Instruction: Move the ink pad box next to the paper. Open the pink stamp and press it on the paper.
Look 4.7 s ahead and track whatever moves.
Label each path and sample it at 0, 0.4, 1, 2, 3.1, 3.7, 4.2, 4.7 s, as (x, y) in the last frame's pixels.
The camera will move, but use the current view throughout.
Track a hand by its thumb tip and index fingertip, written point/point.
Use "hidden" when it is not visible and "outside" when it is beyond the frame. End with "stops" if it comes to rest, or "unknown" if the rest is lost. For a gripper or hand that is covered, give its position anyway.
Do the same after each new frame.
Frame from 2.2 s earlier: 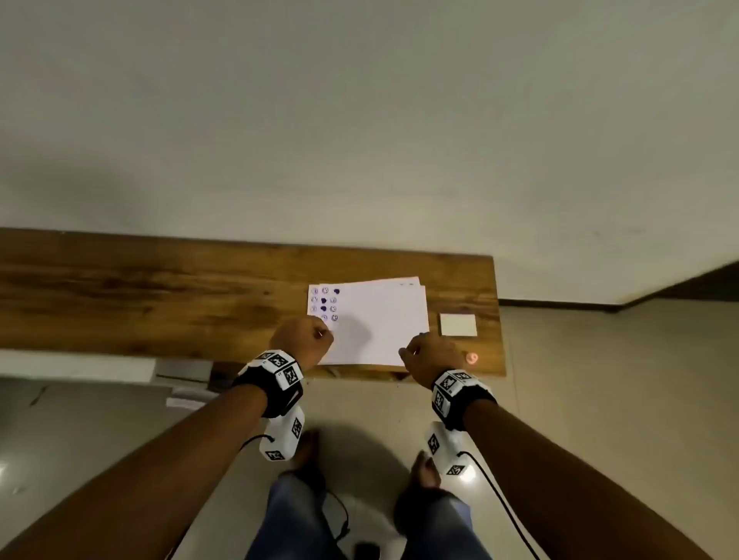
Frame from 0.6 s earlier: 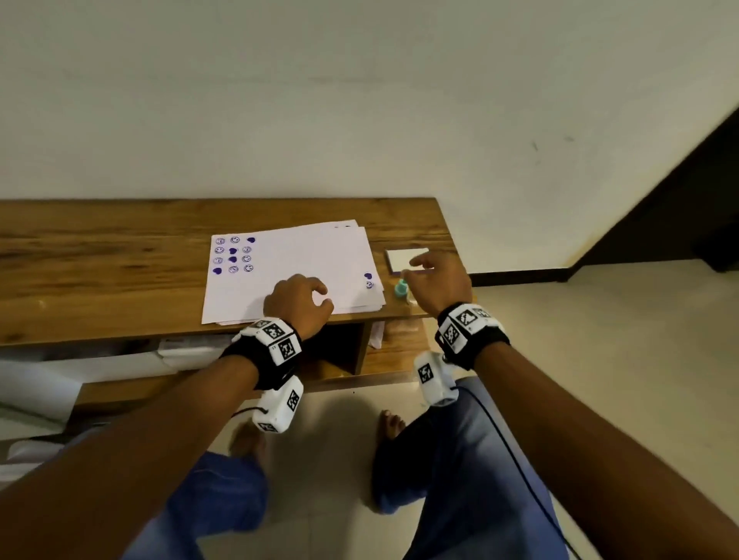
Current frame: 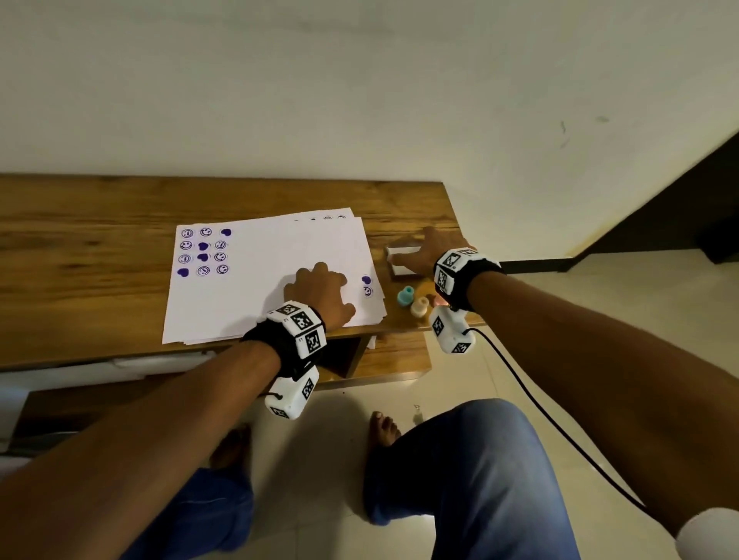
white ink pad lid: (404, 257) (405, 255) (404, 203) (408, 222) stops
pink stamp: (440, 301) (440, 301) (440, 301) (440, 301) hidden (315, 329) (326, 298) (351, 278)
pink stamp cap: hidden hidden hidden hidden hidden hidden (318, 301) (325, 315)
left hand: (355, 305)/(341, 278) (361, 300)/(349, 277) (345, 292)/(343, 265) (343, 290)/(343, 263) (371, 353)/(368, 329) (316, 344)/(309, 327) (320, 312)/(312, 290) (330, 326)/(327, 304)
right hand: (386, 255)/(422, 241) (386, 269)/(418, 251) (392, 216)/(417, 191) (404, 221)/(418, 214) (419, 307)/(430, 319) (314, 320)/(320, 338) (328, 287)/(323, 297) (357, 270)/(354, 275)

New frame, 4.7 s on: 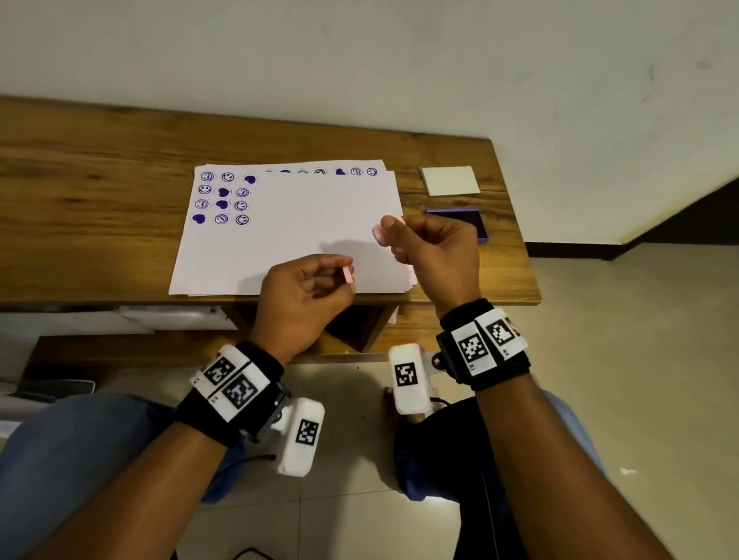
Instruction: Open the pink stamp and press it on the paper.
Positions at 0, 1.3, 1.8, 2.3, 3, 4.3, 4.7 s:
pink stamp: (380, 234) (566, 218) (517, 228) (455, 213) (450, 220) (369, 176) (249, 209)
pink stamp cap: (348, 275) (500, 279) (494, 273) stops
left hand: (353, 287)/(351, 260) (507, 281)/(510, 269) (447, 224)/(446, 201) (441, 247)/(445, 210) (443, 245)/(435, 215) (267, 276)/(264, 257) (221, 271)/(212, 252)
right hand: (389, 221)/(386, 228) (597, 218)/(587, 222) (528, 225)/(532, 226) (457, 211)/(461, 204) (451, 217)/(455, 211) (360, 174)/(365, 164) (235, 207)/(239, 202)

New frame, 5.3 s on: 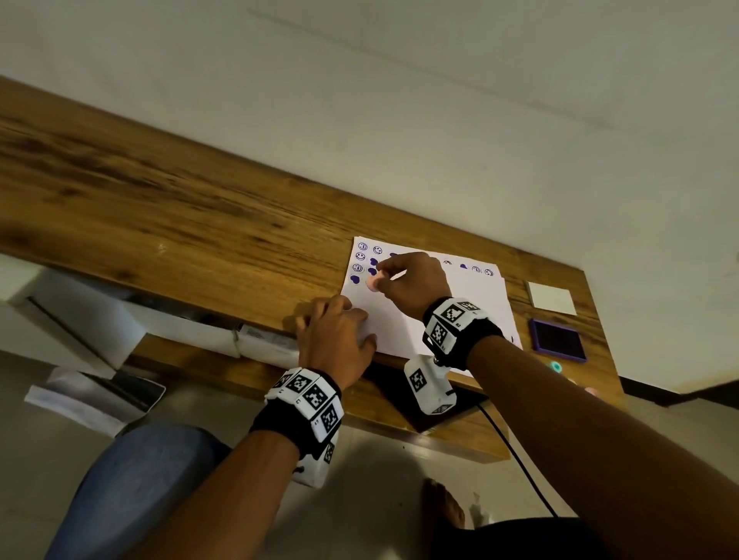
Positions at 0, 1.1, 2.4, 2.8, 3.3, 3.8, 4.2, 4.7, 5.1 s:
pink stamp: (375, 281) (352, 288) (626, 366) (653, 387) (656, 384) (627, 361) (519, 347) (489, 337) (490, 335)
pink stamp cap: (591, 391) (591, 391) (591, 391) (591, 391) (592, 395) (561, 373) (476, 359) (473, 343) (477, 340)
left hand: (376, 331)/(367, 310) (376, 330)/(367, 310) (494, 392)/(494, 384) (623, 409)/(611, 387) (606, 397)/(594, 399) (574, 390)/(577, 367) (490, 375)/(484, 346) (491, 354)/(481, 331) (490, 353)/(484, 329)
right hand: (372, 278)/(376, 273) (351, 289)/(354, 280) (626, 365)/(632, 361) (654, 387)/(662, 375) (662, 385)/(669, 376) (626, 364)/(633, 352) (518, 347)/(525, 328) (490, 337)/(496, 320) (489, 336)/(495, 320)

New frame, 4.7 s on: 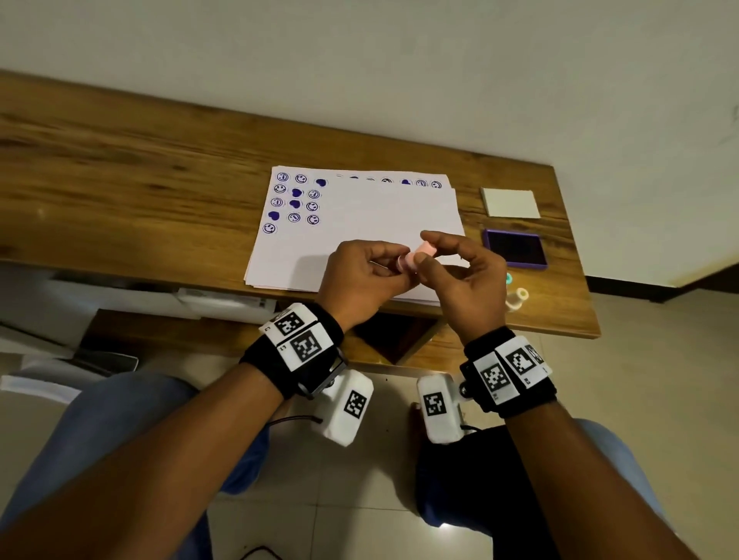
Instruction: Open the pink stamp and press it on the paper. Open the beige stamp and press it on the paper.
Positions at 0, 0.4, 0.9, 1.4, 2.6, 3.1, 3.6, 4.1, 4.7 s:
pink stamp: (420, 254) (420, 252) (414, 258) (464, 259) (584, 307) stops
beige stamp: (517, 299) (517, 299) (517, 299) hidden (512, 293) (507, 282) (424, 262) (416, 239) (453, 225)
beige stamp cap: hidden hidden hidden hidden hidden hidden (414, 267) (409, 241) (413, 256)
left hand: (419, 273)/(411, 248) (418, 271)/(412, 246) (409, 276)/(404, 254) (443, 286)/(428, 252) (483, 309)/(472, 280) (483, 291)/(477, 263) (427, 280)/(420, 247) (417, 250)/(409, 225) (419, 262)/(416, 239)
right hand: (419, 254)/(425, 233) (416, 253)/(424, 234) (413, 258)/(415, 250) (460, 258)/(470, 242) (510, 291)/(519, 280) (508, 281)/(508, 278) (428, 257)/(430, 250) (428, 232)/(428, 223) (468, 219)/(469, 210)

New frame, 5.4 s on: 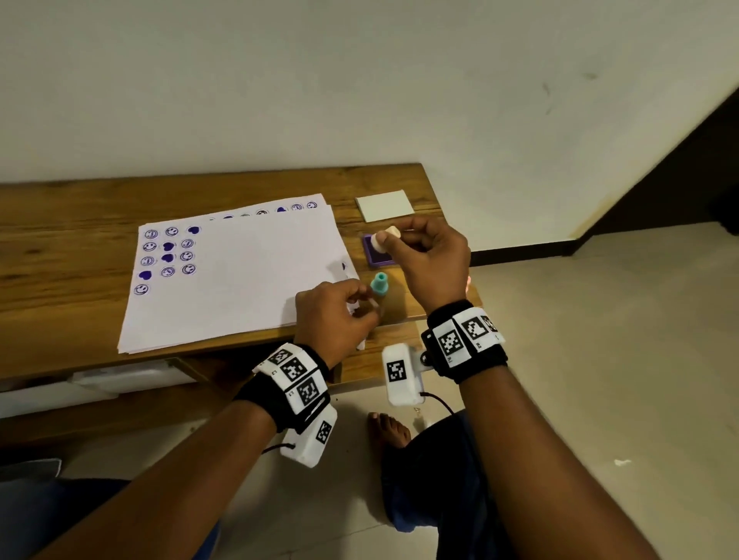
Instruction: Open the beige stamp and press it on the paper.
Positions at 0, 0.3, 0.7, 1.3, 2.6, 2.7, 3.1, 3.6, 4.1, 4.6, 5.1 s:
beige stamp: (386, 238) (393, 237) (399, 235) (394, 231) (384, 243) (383, 243) (390, 228) (318, 215) (184, 275) (159, 279) (155, 278)
left hand: (385, 304)/(375, 292) (382, 308)/(371, 295) (360, 283)/(353, 271) (380, 269)/(375, 242) (383, 277)/(373, 254) (384, 276)/(373, 254) (376, 270)/(363, 224) (210, 272)/(195, 244) (150, 328)/(130, 302) (156, 334)/(121, 319) (144, 331)/(115, 310)
right hand: (382, 234)/(395, 228) (391, 233)/(404, 227) (397, 232)/(410, 223) (391, 227)/(403, 210) (379, 250)/(388, 235) (377, 249)/(387, 235) (388, 229)/(392, 220) (314, 219)/(316, 206) (178, 275)/(179, 266) (151, 282)/(159, 266) (149, 278)/(152, 264)

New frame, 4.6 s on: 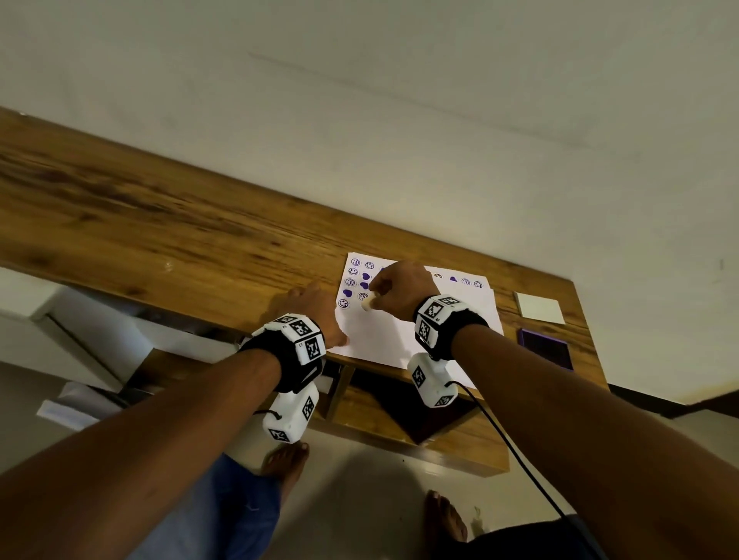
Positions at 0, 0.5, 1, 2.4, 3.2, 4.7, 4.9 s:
beige stamp: (369, 301) (362, 299) (358, 304) (453, 309) (581, 378) (509, 368) (484, 363)
beige stamp cap: (523, 393) (523, 393) (523, 393) (523, 393) (523, 393) (477, 390) (463, 380)
left hand: (353, 343)/(330, 320) (354, 339)/(336, 313) (355, 338)/(336, 317) (353, 336)/(334, 326) (476, 373)/(468, 358) (485, 404)/(475, 383) (471, 390)/(464, 370)
right hand: (366, 302)/(371, 291) (361, 297)/(362, 286) (355, 306)/(360, 294) (450, 304)/(457, 298) (578, 377)/(583, 365) (514, 365)/(511, 352) (488, 359)/(486, 344)

